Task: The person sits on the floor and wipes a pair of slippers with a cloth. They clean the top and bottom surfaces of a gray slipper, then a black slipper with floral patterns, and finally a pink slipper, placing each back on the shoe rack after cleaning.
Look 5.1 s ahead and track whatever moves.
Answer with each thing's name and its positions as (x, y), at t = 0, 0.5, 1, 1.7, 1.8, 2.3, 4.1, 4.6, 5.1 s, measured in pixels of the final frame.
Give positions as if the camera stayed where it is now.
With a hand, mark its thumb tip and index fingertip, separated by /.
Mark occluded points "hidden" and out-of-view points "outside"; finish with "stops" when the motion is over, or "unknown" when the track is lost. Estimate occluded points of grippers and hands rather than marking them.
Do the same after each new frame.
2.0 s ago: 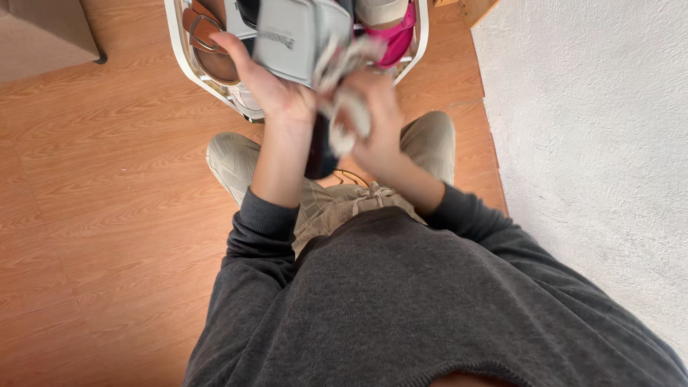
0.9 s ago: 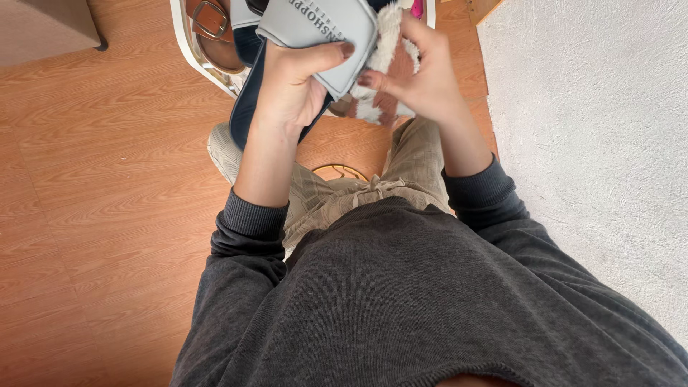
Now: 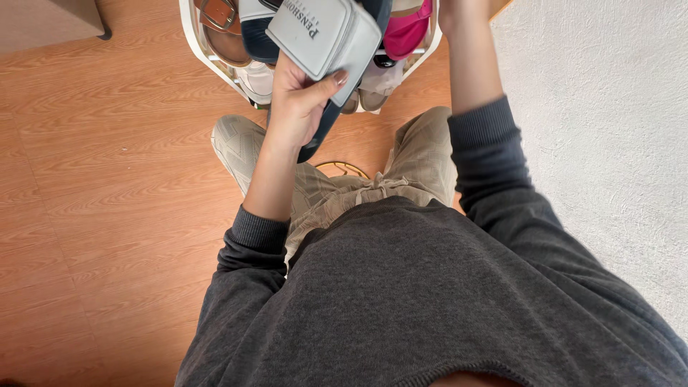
navy slide slipper with gray strap: (328, 56) (321, 67) (322, 81) (318, 87) (321, 86) (329, 95) (384, 68) (386, 62) (377, 51)
left hand: (338, 76)/(319, 35) (349, 95)/(339, 31) (351, 107)/(342, 56) (346, 108)/(347, 78) (347, 109)/(348, 79) (357, 89)/(358, 80) (400, 45)/(404, 43) (397, 35)/(397, 34) (383, 30)/(387, 26)

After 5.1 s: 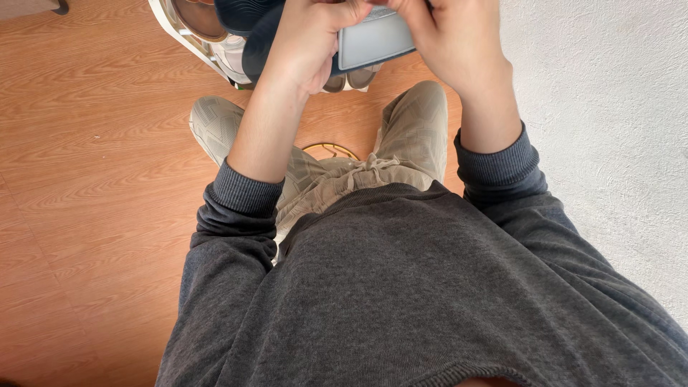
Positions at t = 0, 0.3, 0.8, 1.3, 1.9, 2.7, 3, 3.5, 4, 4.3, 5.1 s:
navy slide slipper with gray strap: (360, 27) (352, 20) (340, 12) (351, 11) (347, 5) (361, 1) outside (346, 8) outside (338, 12) (279, 25)
left hand: (365, 2)/outside (336, 8)/(332, 17) outside outside outside (402, 28)/outside (387, 13)/outside (380, 14)/outside (391, 28)/(386, 5) (355, 23)/outside (310, 38)/outside

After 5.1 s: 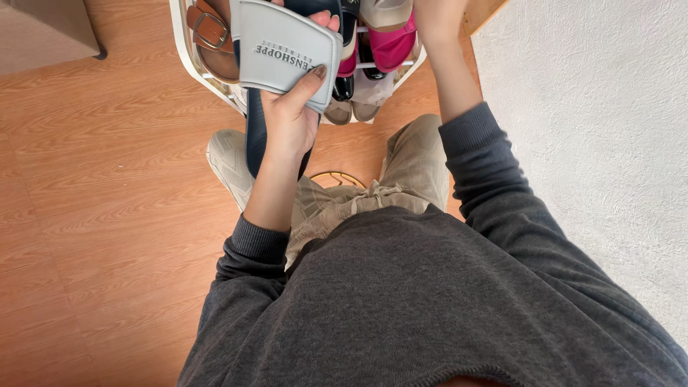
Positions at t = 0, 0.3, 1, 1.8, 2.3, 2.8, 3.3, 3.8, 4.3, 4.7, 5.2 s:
navy slide slipper with gray strap: (290, 62) (292, 62) (294, 71) (297, 93) (307, 92) (302, 92) (286, 87) (275, 80) (286, 90) (272, 74) (284, 66)
fluffy brown and white cloth: hidden (341, 38) (334, 46) (344, 39) (373, 26) (413, 22) (414, 24) (355, 34) (393, 21) (355, 41) (375, 28)
left hand: (317, 73)/(299, 19) (250, 60)/(299, 15) (246, 65)/(316, 12) (350, 108)/(356, 89) (351, 115)/(361, 94) (349, 112)/(363, 92) (303, 79)/(327, 41) (251, 61)/(331, 53) (262, 69)/(340, 61) (218, 43)/(311, 26) (181, 29)/(284, 12)

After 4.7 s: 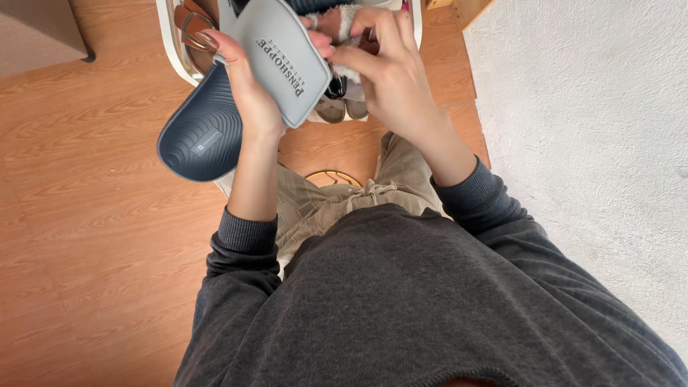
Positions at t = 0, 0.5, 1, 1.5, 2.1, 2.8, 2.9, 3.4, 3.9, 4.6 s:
navy slide slipper with gray strap: (263, 73) (275, 65) (291, 67) (286, 63) (271, 69) (258, 71) (258, 70) (301, 64) (356, 35) (319, 47)
fluffy brown and white cloth: (346, 38) (366, 25) (344, 32) (315, 110) (355, 26) (319, 55) (350, 47) (345, 34) (427, 32) (396, 20)
left hand: (207, 43)/(301, 23) (169, 29)/(273, 10) (197, 24)/outside (192, 27)/outside (207, 28)/(312, 29) (354, 113)/(357, 98) (349, 116)/(353, 109) (352, 140)/(350, 135) (345, 86)/(322, 46) (250, 55)/(278, 30)
right hand: (364, 61)/(337, 53) (383, 37)/(373, 11) (350, 65)/(343, 51) (314, 129)/(311, 129) (387, 50)/(348, 35) (348, 62)/(328, 38) (365, 58)/(348, 32) (319, 74)/(349, 8) outside/(427, 4) (384, 22)/(390, 13)

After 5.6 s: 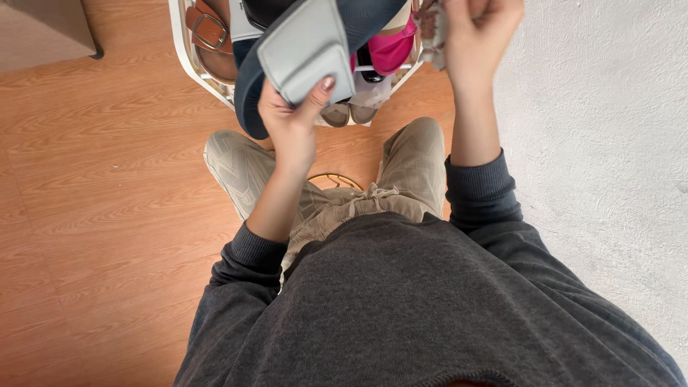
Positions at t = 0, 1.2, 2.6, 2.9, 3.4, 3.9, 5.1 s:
navy slide slipper with gray strap: (323, 45) (343, 54) (347, 48) (342, 55) (349, 49) (338, 48) (343, 57)
fluffy brown and white cloth: (432, 30) (399, 19) (344, 54) (446, 13) (446, 9) (408, 11) (442, 27)
left hand: (329, 80)/(309, 61) (352, 101)/(341, 78) (350, 97)/(340, 71) (343, 99)/(326, 69) (306, 68)/(298, 47) (281, 61)/(285, 47) (271, 64)/(289, 47)
right hand: outside/(448, 1) (437, 35)/(413, 19) (377, 65)/(362, 61) (472, 39)/outside (458, 28)/(455, 0) (426, 32)/(403, 24) outside/(463, 12)

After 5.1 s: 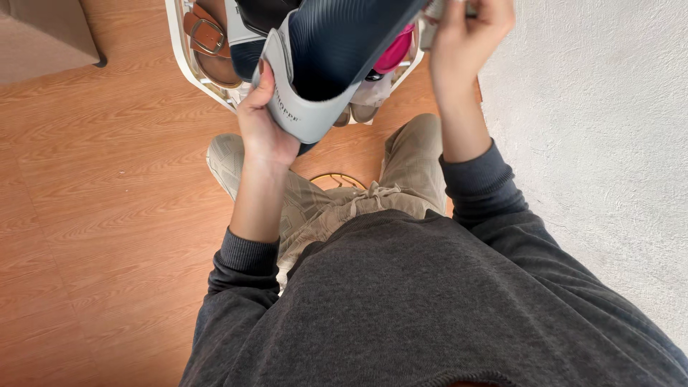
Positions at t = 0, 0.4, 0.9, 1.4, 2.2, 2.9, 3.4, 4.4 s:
navy slide slipper with gray strap: (333, 56) (314, 73) (300, 69) (312, 91) (321, 60) (305, 51) (306, 92) (305, 97)
fluffy brown and white cloth: (432, 22) (396, 26) (348, 42) (345, 61) (378, 61) (380, 62) (312, 70) (283, 99)
left hand: (261, 67)/(278, 49) (309, 86)/(302, 64) (321, 86)/(317, 62) (354, 121)/(352, 103) (334, 60)/(310, 38) (318, 61)/(323, 35) (353, 82)/(361, 48) (330, 88)/(330, 60)
right hand: outside/(453, 6) (416, 32)/(396, 17) (385, 64)/(355, 40) (369, 74)/(344, 37) (357, 66)/(385, 30) (360, 85)/(393, 31) (342, 84)/(317, 75) (302, 138)/(275, 125)

